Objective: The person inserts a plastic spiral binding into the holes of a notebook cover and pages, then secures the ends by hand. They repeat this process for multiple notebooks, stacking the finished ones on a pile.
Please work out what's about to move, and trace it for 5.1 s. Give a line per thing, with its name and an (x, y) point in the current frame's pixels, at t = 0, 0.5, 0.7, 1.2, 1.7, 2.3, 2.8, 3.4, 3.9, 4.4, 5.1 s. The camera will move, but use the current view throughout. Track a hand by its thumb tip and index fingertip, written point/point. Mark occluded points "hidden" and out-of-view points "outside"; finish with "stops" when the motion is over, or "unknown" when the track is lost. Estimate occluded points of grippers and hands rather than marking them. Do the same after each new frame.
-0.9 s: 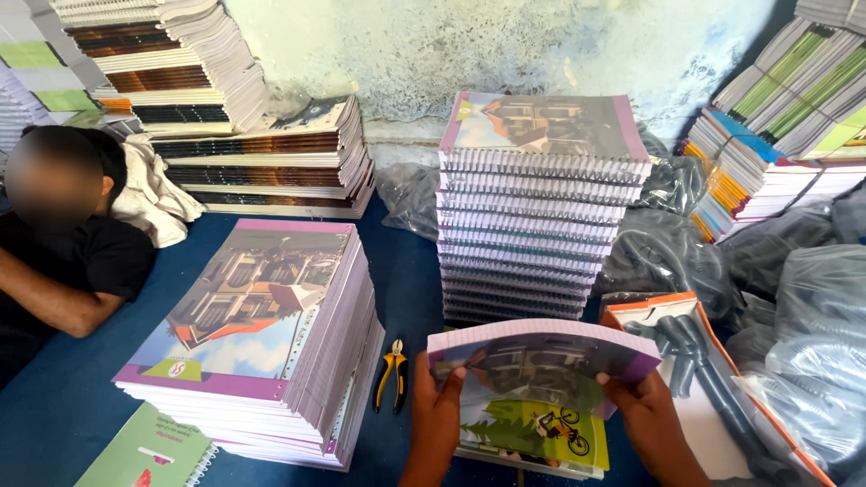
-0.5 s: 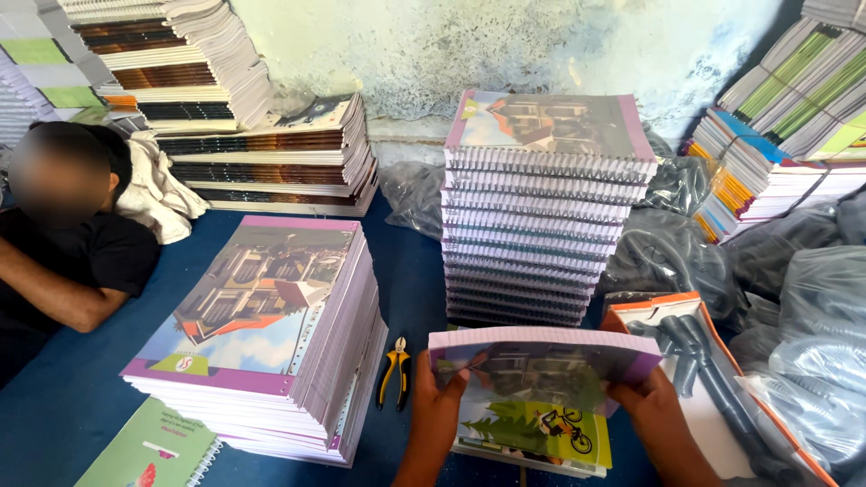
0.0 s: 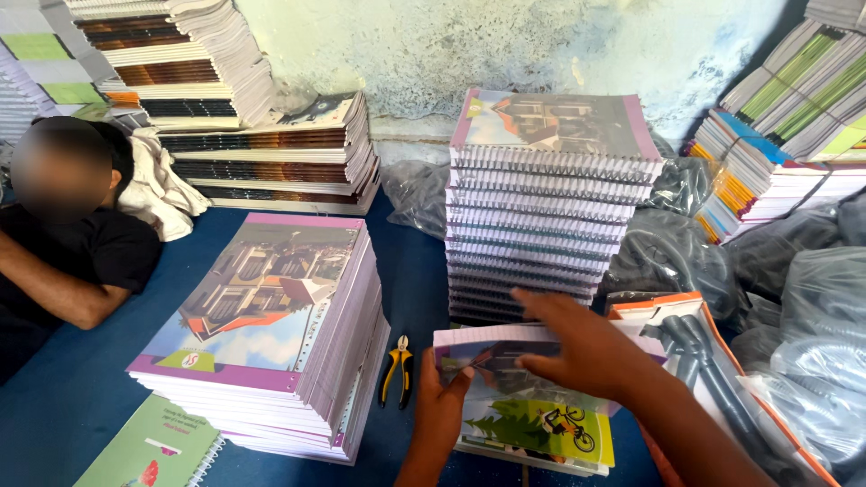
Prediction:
purple punched notebook with house cover: (541, 371) (530, 372) (542, 367) (576, 344) (576, 361) (573, 354) (560, 370) (560, 374) (544, 399) (530, 408) (532, 414)
left hand: (473, 367)/(461, 353) (470, 377)/(421, 355) (479, 377)/(443, 352) (522, 337)/(501, 323) (527, 349)/(506, 333) (524, 345)/(505, 332) (517, 368)/(498, 352) (514, 381)/(496, 364) (522, 419)/(516, 422) (530, 430)/(529, 429) (545, 439)/(547, 439)
right hand: (528, 366)/(516, 290) (535, 360)/(534, 345) (552, 349)/(547, 327) (613, 353)/(604, 337) (603, 371)/(600, 354) (601, 366)/(594, 351) (594, 350)/(586, 329) (586, 354)/(587, 331) (556, 357)/(553, 325) (528, 360)/(511, 330) (527, 355)/(511, 325)

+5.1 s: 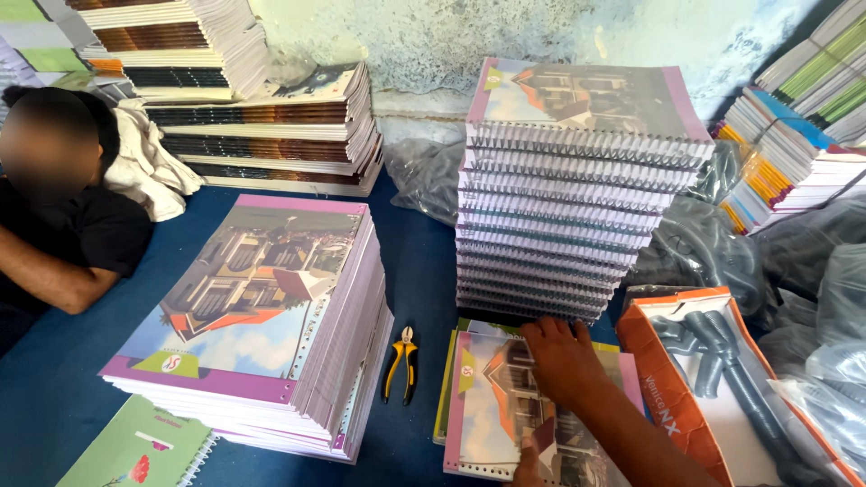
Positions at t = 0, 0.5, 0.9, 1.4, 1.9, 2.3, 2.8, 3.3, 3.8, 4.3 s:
left hand: (557, 443)/(559, 441) (562, 451)/(565, 452) (564, 452)/(569, 452) (560, 425)/(563, 423) (554, 425)/(561, 424) (563, 432)/(574, 438) (591, 481)/(595, 476) outside outside outside
right hand: (543, 359)/(526, 326) (544, 379)/(529, 358) (591, 338)/(590, 322) (707, 378)/(716, 360) (700, 394)/(702, 387) (742, 388)/(743, 379) outside outside outside outside

